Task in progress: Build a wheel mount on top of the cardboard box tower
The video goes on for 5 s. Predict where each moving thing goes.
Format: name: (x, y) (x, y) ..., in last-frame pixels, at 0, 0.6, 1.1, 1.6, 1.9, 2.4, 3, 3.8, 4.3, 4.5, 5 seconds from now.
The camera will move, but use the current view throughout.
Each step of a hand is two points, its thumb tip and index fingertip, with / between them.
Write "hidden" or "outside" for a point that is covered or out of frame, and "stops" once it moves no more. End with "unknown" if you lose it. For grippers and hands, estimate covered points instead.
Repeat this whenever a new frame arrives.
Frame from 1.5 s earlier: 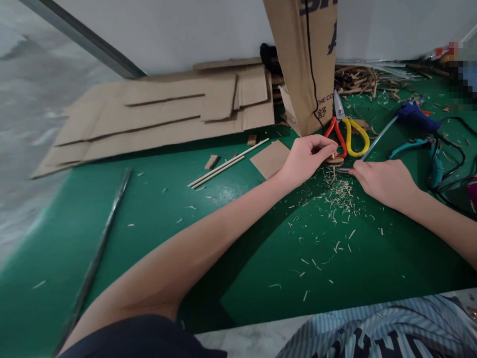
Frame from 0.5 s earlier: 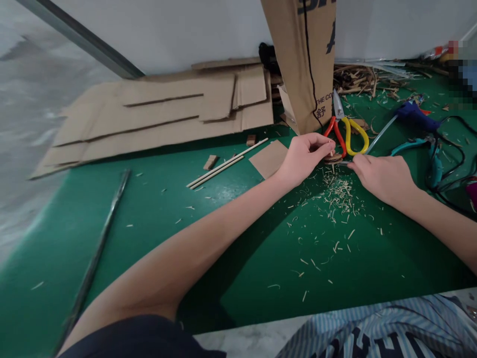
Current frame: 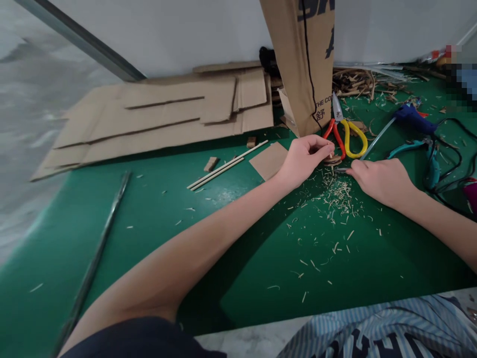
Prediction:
metal utility knife: (343, 170) (343, 169) (340, 175) (348, 170) (354, 168) (355, 165) (374, 152) (372, 145) (369, 147) (367, 147) (372, 145)
flat cardboard square: (269, 161) (269, 161) (269, 161) (269, 161) (269, 161) (269, 161) (269, 161) hidden hidden hidden (383, 195)
small cardboard piece: (335, 160) (335, 160) (335, 160) (335, 160) (341, 158) (340, 155) (359, 143) stops
short thin wooden stick: (332, 166) (332, 167) (331, 166) hidden hidden hidden hidden (321, 152) stops
left hand: (331, 147)/(333, 151) (333, 148)/(332, 152) (330, 143)/(330, 147) (334, 148)/(332, 151) (334, 148)/(332, 152) (333, 144)/(328, 149) (331, 144)/(333, 149) (314, 174)/(304, 167) (270, 158)/(282, 148) (278, 151)/(297, 143) (383, 213)/(388, 208)
right hand: (348, 171)/(361, 174) (348, 170)/(361, 175) (346, 175)/(359, 178) (343, 174)/(345, 168) (353, 171)/(350, 174) (350, 168)/(351, 167) (371, 157)/(373, 161) (369, 152)/(374, 158) (368, 153)/(368, 156) stops

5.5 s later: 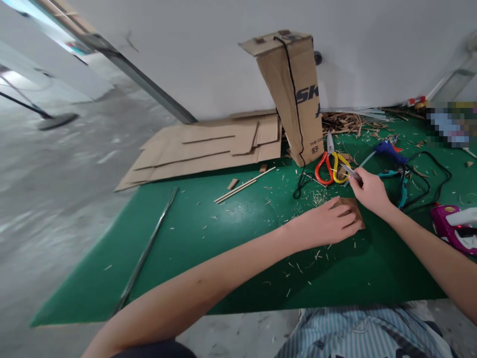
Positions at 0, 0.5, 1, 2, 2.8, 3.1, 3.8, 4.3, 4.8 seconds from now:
flat cardboard square: (352, 214) (295, 242) (282, 265) (283, 294) (271, 296) (285, 251) (310, 176) (319, 190) (328, 187)
left hand: (346, 227)/(357, 224) (276, 264)/(307, 257) (256, 288)/(291, 271) (291, 319)/(313, 302) (253, 330)/(284, 307) unknown

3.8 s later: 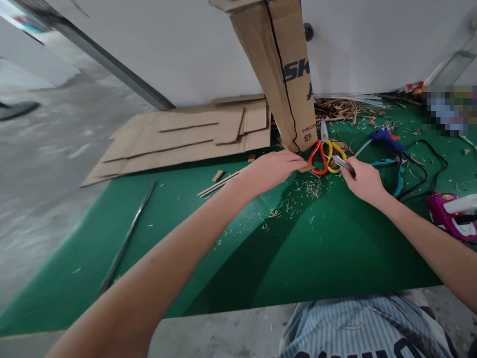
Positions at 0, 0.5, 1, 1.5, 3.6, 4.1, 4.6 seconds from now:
flat cardboard square: (302, 166) (312, 180) (321, 178) (326, 176) hidden (324, 208) (214, 289)
left hand: (291, 167)/(307, 166) (298, 184)/(318, 179) (314, 184)/(327, 176) (314, 181)/(329, 174) unknown

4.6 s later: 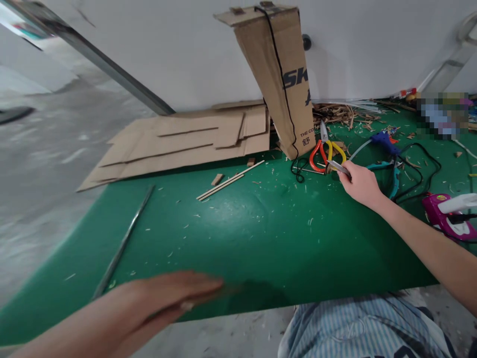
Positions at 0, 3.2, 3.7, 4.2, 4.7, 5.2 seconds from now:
metal utility knife: (340, 168) (339, 172) (341, 171) (341, 160) (350, 159) (355, 152)
flat cardboard square: (212, 292) (258, 186) stops
right hand: (340, 173)/(341, 175) (339, 176)/(339, 178) (340, 177)/(340, 178) (335, 174)/(336, 175) (347, 178)/(334, 157) (353, 167)/(349, 149)

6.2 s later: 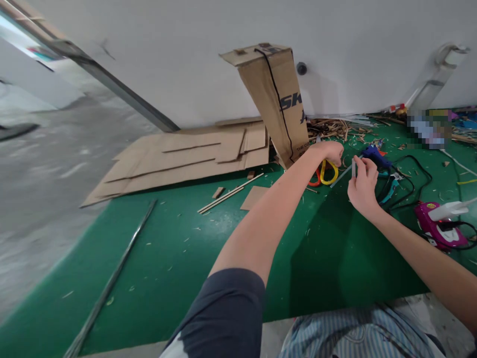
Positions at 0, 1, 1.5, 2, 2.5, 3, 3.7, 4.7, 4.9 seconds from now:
small cardboard piece: (325, 187) (325, 187) (325, 187) (325, 187) (327, 202) (338, 193) (326, 200) (320, 209) (321, 215)
small cardboard piece: (339, 162) (320, 189) (314, 188) (313, 197) (312, 196) (326, 200) (319, 205) (315, 219) (311, 219)
left hand: (337, 168)/(338, 164) (316, 188)/(314, 190) (309, 189)/(307, 181) (316, 201)/(312, 186) (313, 200)/(312, 185) (328, 206)/(320, 188) (323, 211)/(318, 201) (318, 224)/(308, 210) (315, 222)/(310, 219)
right hand: (355, 180)/(352, 158) (336, 165)/(330, 161) (343, 156)/(342, 155) (339, 159)/(338, 160) (337, 197)/(327, 188) (340, 196)/(330, 180) (330, 203)/(326, 192) (328, 207)/(321, 201) (326, 218)/(319, 207)

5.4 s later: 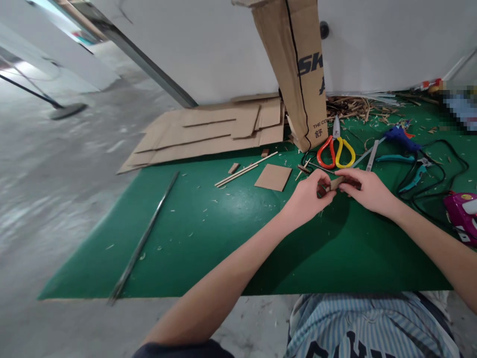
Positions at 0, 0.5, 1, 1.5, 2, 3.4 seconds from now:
small cardboard piece: (336, 183) (340, 179) (339, 180) (340, 181) (334, 176) (354, 174)
small cardboard piece: (322, 189) hidden hidden hidden hidden (325, 172)
left hand: (333, 193)/(327, 187) (335, 188)/(337, 178) (334, 183)/(335, 178) (336, 184)/(337, 174) (333, 177)/(330, 179) (327, 174)/(323, 179)
right hand: (341, 186)/(332, 176) (341, 184)/(331, 169) (341, 180)/(339, 171) (341, 181)/(341, 172) (335, 186)/(336, 184) (360, 169)/(355, 163)

